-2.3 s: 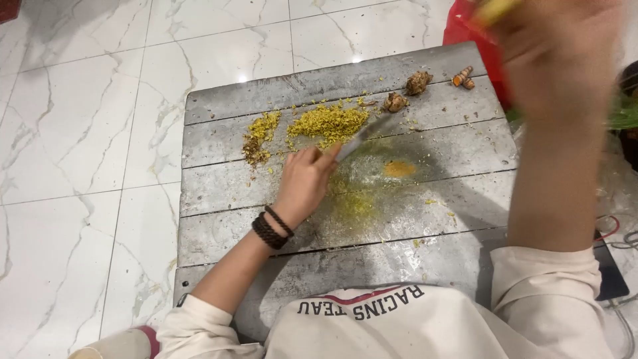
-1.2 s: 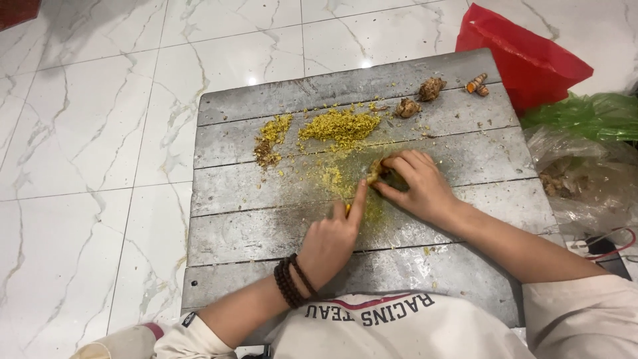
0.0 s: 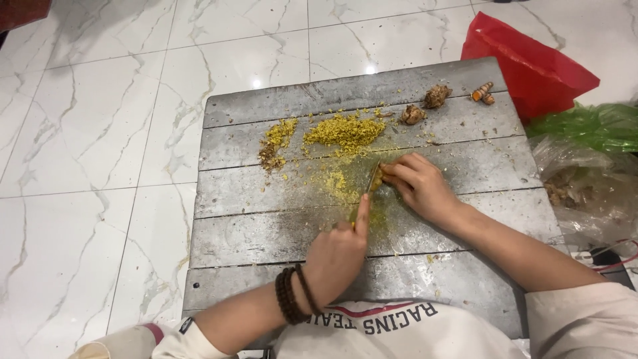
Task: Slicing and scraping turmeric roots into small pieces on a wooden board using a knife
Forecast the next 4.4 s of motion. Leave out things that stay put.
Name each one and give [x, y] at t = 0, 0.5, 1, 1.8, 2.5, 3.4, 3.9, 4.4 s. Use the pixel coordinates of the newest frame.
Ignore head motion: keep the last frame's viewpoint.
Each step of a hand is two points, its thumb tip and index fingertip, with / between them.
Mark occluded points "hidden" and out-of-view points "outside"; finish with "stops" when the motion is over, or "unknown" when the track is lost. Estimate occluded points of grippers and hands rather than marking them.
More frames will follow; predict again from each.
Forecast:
knife with yellow handle: [369, 189] [366, 177] [364, 179] [362, 175] [369, 189] [361, 189] [366, 192] [371, 195]
left hand: [354, 233]/[368, 197] [345, 217]/[361, 177] [350, 219]/[360, 179] [344, 214]/[358, 175] [359, 221]/[364, 191] [350, 229]/[357, 188] [354, 231]/[363, 195] [360, 232]/[367, 197]
right hand: [390, 175]/[386, 172] [385, 178]/[383, 174] [388, 178]/[380, 173] [387, 182]/[383, 175] [389, 186]/[383, 179] [385, 187]/[378, 180] [377, 199]/[380, 178] [380, 198]/[383, 182]

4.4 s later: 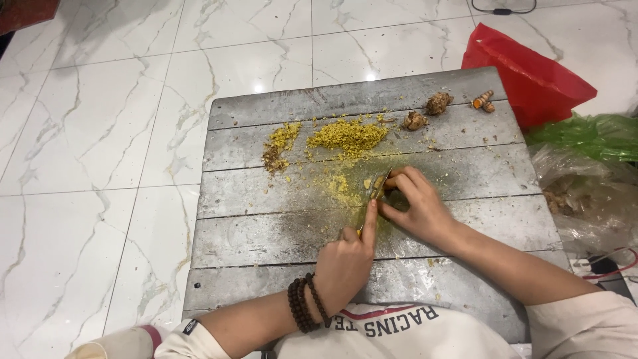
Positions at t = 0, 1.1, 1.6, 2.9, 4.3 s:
knife with yellow handle: [375, 198] [377, 195] [381, 194] [377, 197] [380, 179]
left hand: [363, 236]/[371, 200] [359, 231]/[373, 196] [362, 228]/[377, 195] [360, 235]/[374, 199] [359, 215]/[378, 176]
right hand: [383, 202]/[386, 187] [387, 193]/[389, 184] stops

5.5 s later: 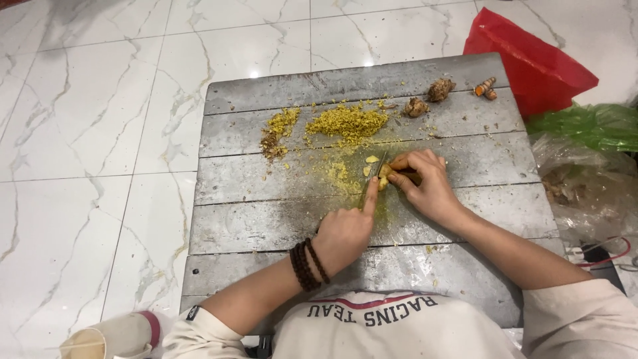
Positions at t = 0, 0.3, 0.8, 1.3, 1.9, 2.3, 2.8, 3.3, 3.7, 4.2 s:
knife with yellow handle: [376, 177] [373, 173] [379, 184] [383, 182] [381, 173] [376, 178] [376, 174] [371, 190] [369, 171] [373, 188]
left hand: [356, 218]/[374, 176] [354, 215]/[373, 173] [363, 230]/[380, 189] [366, 226]/[384, 187] [356, 205]/[377, 168] [354, 217]/[373, 178] [354, 213]/[373, 172] [349, 232]/[368, 191] [353, 211]/[358, 173] [349, 226]/[371, 192]

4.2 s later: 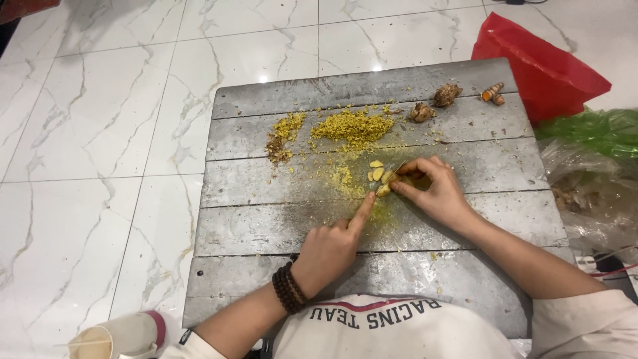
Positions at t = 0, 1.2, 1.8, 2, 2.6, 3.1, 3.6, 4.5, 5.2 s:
knife with yellow handle: [377, 190] [378, 189] [378, 183] [376, 187] [373, 201] [359, 197] [366, 199] [369, 191] [387, 204]
peeled yellow turmeric root: [387, 182] [387, 181] [386, 179] [385, 181] [386, 183] [387, 184] [385, 189] [403, 169] [384, 185]
left hand: [353, 228]/[375, 194] [352, 231]/[376, 193] [352, 218]/[377, 181] [352, 222]/[375, 187] [344, 250]/[369, 206] [333, 233]/[354, 197] [343, 234]/[359, 200] [351, 230]/[355, 196] [354, 229]/[369, 200]
right hand: [394, 189]/[401, 177] [392, 182]/[397, 179] [389, 181]/[395, 179] [389, 183]/[394, 180] [392, 182]/[395, 179] [396, 186]/[395, 178] [394, 194]/[387, 176] [412, 174]/[396, 165] [403, 197]/[385, 173]

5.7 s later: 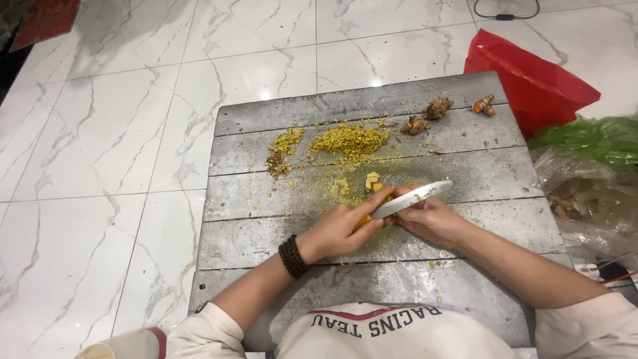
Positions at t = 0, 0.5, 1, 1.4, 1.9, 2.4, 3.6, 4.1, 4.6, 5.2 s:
knife with yellow handle: [393, 206] [398, 219] [397, 204] [396, 200] [399, 212] [396, 205] [363, 170] [380, 170] [382, 180] [372, 178]
peeled yellow turmeric root: [384, 195] [383, 202] [384, 198] [385, 206] [388, 198] hidden [397, 181] [396, 178] [394, 181] [396, 176]
left hand: [379, 219]/[391, 186] [376, 230]/[389, 193] [377, 220]/[392, 191] [375, 216]/[391, 190] [375, 224]/[388, 189] [372, 220]/[388, 191] [357, 190]/[356, 156] [358, 205]/[374, 170] [359, 218]/[378, 184] [353, 214]/[366, 176]
right hand: [398, 212]/[383, 192] [397, 216]/[383, 195] [394, 210]/[379, 190] [390, 210]/[380, 184] [389, 215]/[382, 182] [390, 210]/[379, 184] [394, 189]/[390, 167] [398, 181]/[398, 167] stops

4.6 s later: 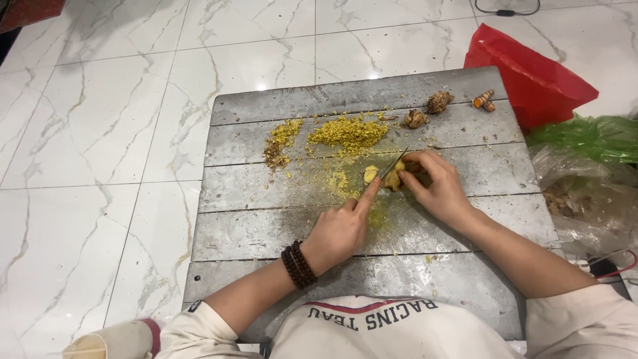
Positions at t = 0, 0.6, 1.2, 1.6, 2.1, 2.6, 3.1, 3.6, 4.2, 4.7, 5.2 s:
knife with yellow handle: [384, 175] [374, 172] [379, 175] [387, 188] [385, 188] [384, 192] [385, 188] [387, 187] [390, 181] [384, 178] [384, 179]
left hand: [360, 212]/[380, 178] [354, 208]/[368, 170] [358, 213]/[375, 177] [361, 220]/[389, 188] [363, 221]/[387, 189] [368, 225]/[381, 192] [365, 229]/[387, 190] [367, 225]/[387, 189] [370, 215]/[390, 182] [367, 214]/[384, 178] [362, 215]/[383, 180]
right hand: [401, 174]/[403, 161] [402, 177]/[400, 165] [401, 187]/[397, 174] [402, 183]/[402, 177] [399, 182]/[401, 177] [401, 182]/[401, 177] [399, 183]/[401, 178] stops

